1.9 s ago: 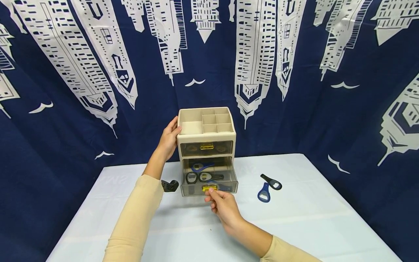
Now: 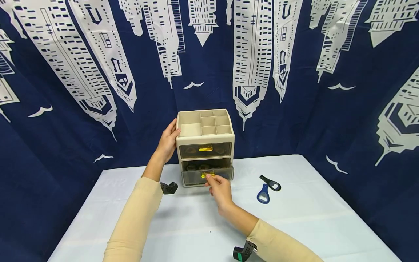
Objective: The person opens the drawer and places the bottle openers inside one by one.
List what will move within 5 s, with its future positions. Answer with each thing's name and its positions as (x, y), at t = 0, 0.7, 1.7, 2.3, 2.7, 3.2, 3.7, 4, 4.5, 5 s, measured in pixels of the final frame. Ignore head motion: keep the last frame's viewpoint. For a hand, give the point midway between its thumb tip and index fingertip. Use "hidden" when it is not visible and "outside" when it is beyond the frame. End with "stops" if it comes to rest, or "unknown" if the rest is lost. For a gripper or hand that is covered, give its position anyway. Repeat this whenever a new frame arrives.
translucent gray drawer with yellow handle: hidden (206, 179) (206, 179) (206, 179) (206, 179) (207, 180) (207, 182) (207, 184) (208, 187) (208, 189)
right hand: (210, 178) (212, 170) (212, 167) (215, 178) (213, 178) (213, 181) (214, 183) (214, 186) (214, 189) (215, 194)

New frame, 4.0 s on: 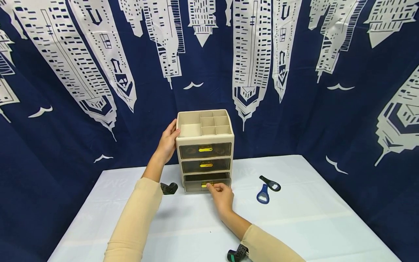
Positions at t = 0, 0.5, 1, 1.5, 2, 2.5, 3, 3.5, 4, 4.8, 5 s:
translucent gray drawer with yellow handle: (207, 184) (207, 187) (208, 189) (208, 192) stops
right hand: (214, 186) (214, 190) (215, 194) (215, 199) (216, 203) (216, 207) (223, 204) (244, 172) (264, 165) (276, 184) (276, 185)

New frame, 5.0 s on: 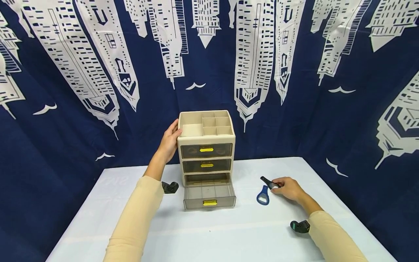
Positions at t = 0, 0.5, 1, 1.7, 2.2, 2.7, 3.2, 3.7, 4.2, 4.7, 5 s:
black bottle opener: (270, 183) (271, 177) (267, 169) (247, 170) (235, 178) (207, 185) (200, 183) stops
right hand: (276, 186) (277, 181) (272, 172) (255, 173) (242, 180) (214, 186) (208, 178) (218, 177) (235, 177) (254, 185) (259, 191)

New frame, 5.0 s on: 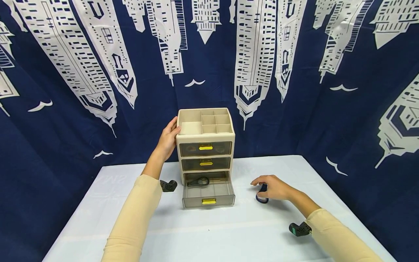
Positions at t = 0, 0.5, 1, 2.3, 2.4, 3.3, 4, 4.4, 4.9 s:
blue bottle opener: (263, 194) (264, 195) (263, 195) (239, 176) (237, 177) (215, 178) (202, 177) (207, 193) (207, 193)
right hand: (259, 190) (264, 200) (262, 199) (241, 179) (239, 179) (215, 181) (203, 180) (202, 176) (205, 179)

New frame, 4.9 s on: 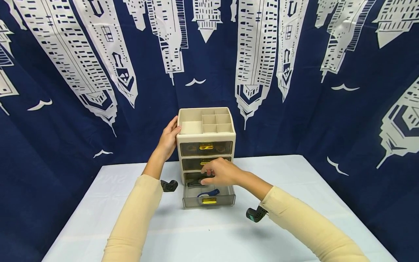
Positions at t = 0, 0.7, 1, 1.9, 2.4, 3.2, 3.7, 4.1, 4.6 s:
translucent gray drawer with yellow handle: (209, 193) (209, 193) (209, 193) (208, 193) (208, 191) (207, 187) (207, 185) (207, 181) (206, 177)
right hand: (206, 179) (212, 188) (212, 196) (212, 207) (212, 201) (212, 193) (212, 189) (210, 183) (210, 178)

